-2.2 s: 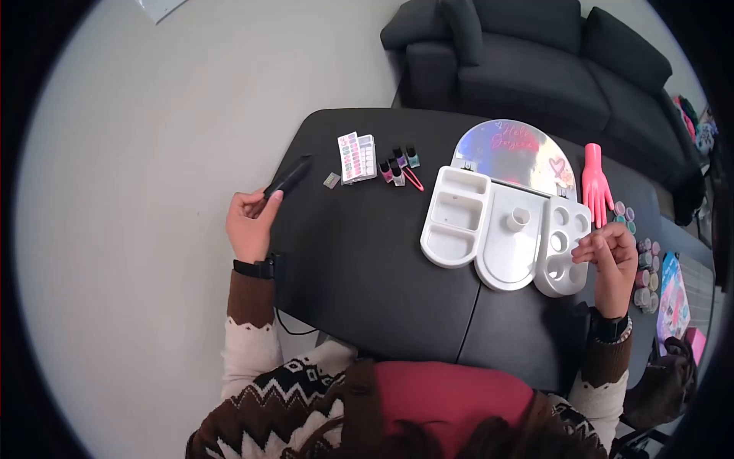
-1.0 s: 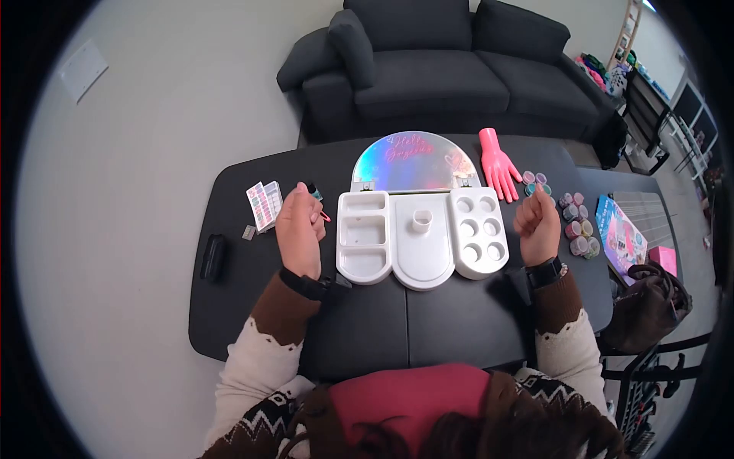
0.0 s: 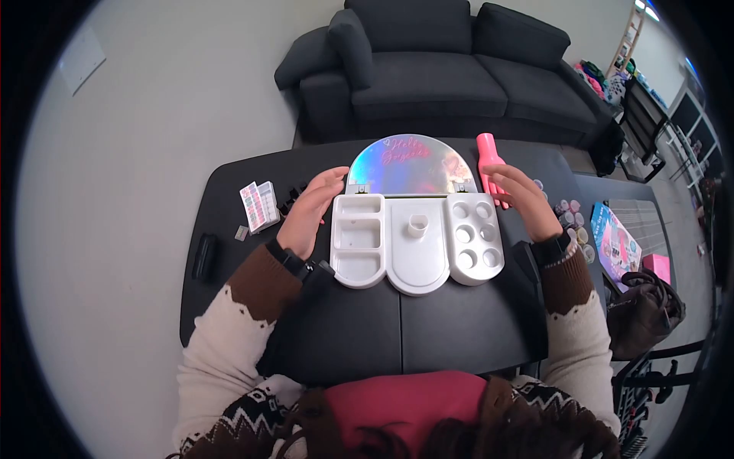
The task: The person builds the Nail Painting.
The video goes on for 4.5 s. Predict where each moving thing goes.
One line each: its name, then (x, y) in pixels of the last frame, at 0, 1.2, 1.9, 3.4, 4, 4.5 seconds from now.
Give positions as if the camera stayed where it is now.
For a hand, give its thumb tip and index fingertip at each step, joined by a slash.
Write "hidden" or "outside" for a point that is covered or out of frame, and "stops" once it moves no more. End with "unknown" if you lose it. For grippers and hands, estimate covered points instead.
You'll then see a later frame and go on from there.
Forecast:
holographic semicircular backboard: (409, 165) (410, 150) (411, 147) (418, 178) (404, 180) (402, 182)
left hand: (335, 178)/(347, 166) (351, 167)/(348, 151) (336, 165)/(344, 154) (355, 187)/(358, 182) (345, 210)/(349, 206) (340, 214)/(348, 197)
right hand: (500, 170)/(486, 166) (440, 144)/(443, 118) (447, 146)/(456, 124) (474, 196)/(472, 183) (501, 173)/(500, 153) (511, 172)/(515, 164)

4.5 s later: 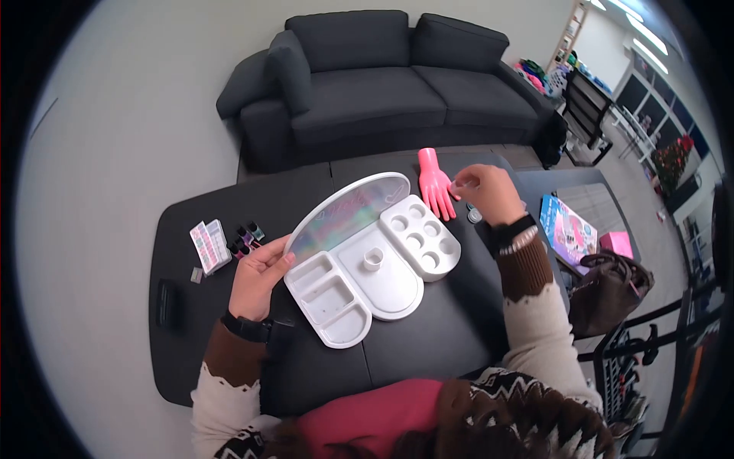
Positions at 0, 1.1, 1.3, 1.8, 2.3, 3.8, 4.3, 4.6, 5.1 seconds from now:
pink glitter pot: (455, 187) (395, 220) stops
purple glitter pot: hidden (475, 181) (422, 187) (406, 203) stops
teal glitter pot: hidden (471, 200) (471, 199) (470, 198) (469, 196) (406, 240) stops
green glitter pot: (486, 203) (486, 203) hidden hidden hidden (431, 219) (426, 226) stops
silver glitter pot: (474, 215) (474, 215) (474, 215) (474, 215) (474, 215) hidden hidden (470, 210) (428, 255)
right hand: (455, 188)/(459, 179) (470, 183)/(477, 176) (430, 193)/(432, 182) (417, 206)/(414, 194) (470, 196)/(474, 189) (435, 227)/(433, 211) (452, 213)/(454, 197) (469, 209)/(474, 200) (428, 257)/(427, 243)

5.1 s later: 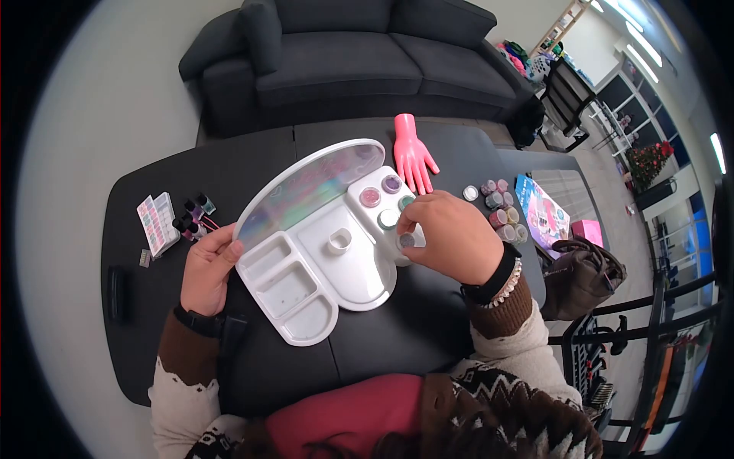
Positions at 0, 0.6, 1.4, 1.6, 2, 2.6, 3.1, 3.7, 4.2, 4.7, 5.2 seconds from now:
holographic semicircular backboard: (309, 187) (309, 186) (318, 185) (337, 158) stops
white organizer base: (343, 255) (340, 254) (350, 250) (349, 249) (344, 243) (327, 235) (326, 227) (321, 232) stops
silver glitter pot: (407, 240) (376, 263) stops
white glitter pot: (470, 193) (469, 190) (429, 227) (431, 232) (429, 250) (415, 259) (403, 267) stops
magenta nail polish bottle: (181, 227) (181, 227) (181, 227) (181, 227) (181, 227) (180, 226) (248, 223) (245, 237) stops
left hand: (238, 240)/(250, 221) (239, 242)/(248, 221) (243, 240)/(252, 220) (156, 205)/(162, 186) (166, 217)/(160, 203) (173, 219)/(167, 210) (242, 217)/(244, 204) (243, 238)/(230, 217) (218, 218)/(207, 198) (188, 204)/(183, 199) (178, 207)/(178, 198)
right hand: (411, 244)/(409, 228) (472, 188)/(473, 183) (433, 232)/(430, 221) (433, 235)/(434, 220) (432, 253)/(440, 238) (406, 280)/(424, 262) (405, 269)/(420, 250) (401, 278)/(419, 260) stops

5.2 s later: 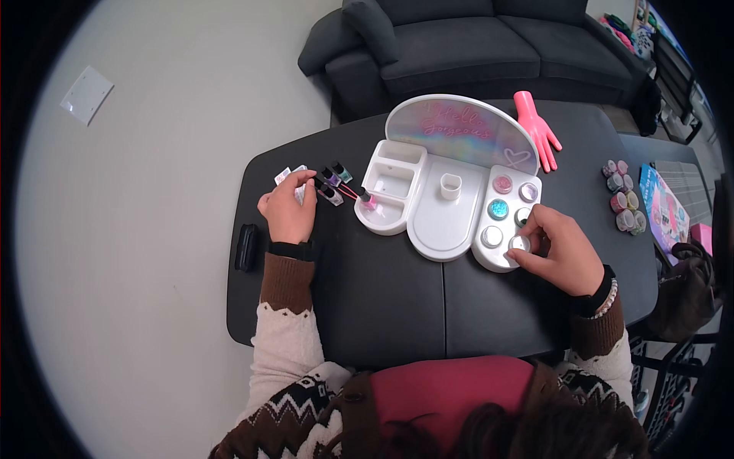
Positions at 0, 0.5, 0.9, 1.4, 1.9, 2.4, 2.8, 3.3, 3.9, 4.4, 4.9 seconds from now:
pink nail polish bottle: (321, 185) (328, 177) (373, 199) (377, 203) stops
purple nail polish bottle: (331, 177) hidden hidden hidden (332, 178) (380, 191) (390, 204) stops
teal nail polish bottle: (342, 173) (342, 173) (342, 173) (342, 173) (342, 173) (342, 173) (342, 173) (342, 173) (357, 172) (393, 209) (398, 209)
left hand: (310, 180)/(309, 173) (316, 175)/(311, 165) (369, 196)/(366, 187) (374, 198)/(372, 186) (326, 167)/(316, 167) (365, 185)/(366, 175) (380, 204)/(381, 191) (335, 165)/(333, 154) (344, 166)/(346, 153) (379, 202)/(388, 194) (392, 208)/(402, 193)

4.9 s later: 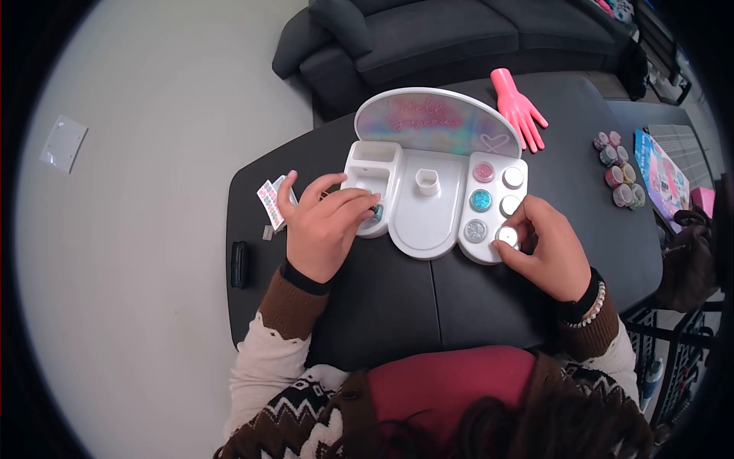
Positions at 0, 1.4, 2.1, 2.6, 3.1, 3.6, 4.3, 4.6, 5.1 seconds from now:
teal nail polish bottle: (375, 211) (385, 230) stops
pink tweezers: hidden (324, 197) (350, 219) (360, 226) (352, 227) (362, 230) (371, 229) (375, 228) (389, 243)
left hand: (368, 212)/(374, 197) (321, 203)/(310, 188) (348, 224)/(353, 205) (348, 241)/(370, 222) (342, 240)/(350, 223) (358, 228)/(363, 222) (371, 229)/(382, 216) (369, 229)/(373, 208) (322, 185)/(317, 158)

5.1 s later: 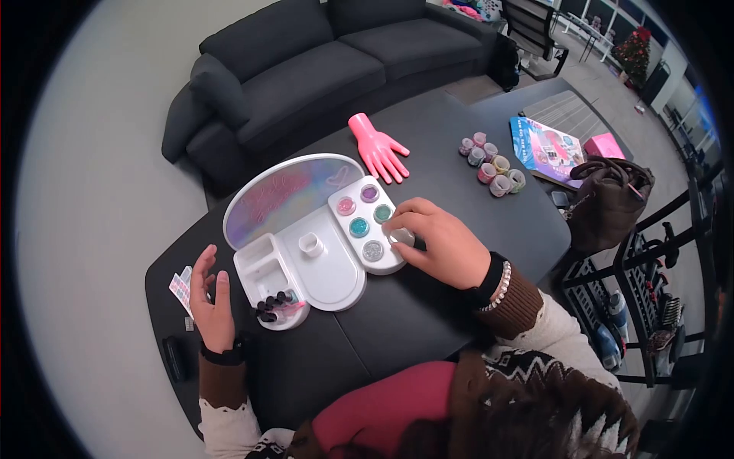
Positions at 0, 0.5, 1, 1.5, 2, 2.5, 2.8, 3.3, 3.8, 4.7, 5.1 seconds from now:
clear jar of gray-green beads: (515, 180) (514, 179) (514, 178) (526, 181) (431, 238) (370, 276) (369, 284) (365, 280) (356, 284) stops
clear jar of yellow beads: (501, 164) (501, 164) (501, 164) (501, 164) (501, 164) (501, 164) (501, 164) (505, 160) (376, 278) (368, 278) (368, 279)
left hand: (220, 270)/(210, 245) (221, 270)/(222, 251) (175, 291)/(187, 273) (381, 319)/(390, 293) (376, 286)/(380, 258) (362, 278)/(370, 257) (363, 285)/(369, 261) (363, 284)/(369, 262) (368, 293)/(366, 260) (363, 288)/(363, 260) (362, 287)/(365, 261)
right hand: (400, 242)/(393, 223) (492, 173)/(486, 147) (516, 190)/(517, 164) (522, 185)/(527, 169) (440, 243)/(440, 220) (379, 284)/(376, 256) (399, 274)/(396, 233) (504, 168)/(503, 142) (378, 288)/(364, 270) (377, 288)/(365, 275) (377, 293)/(361, 276)

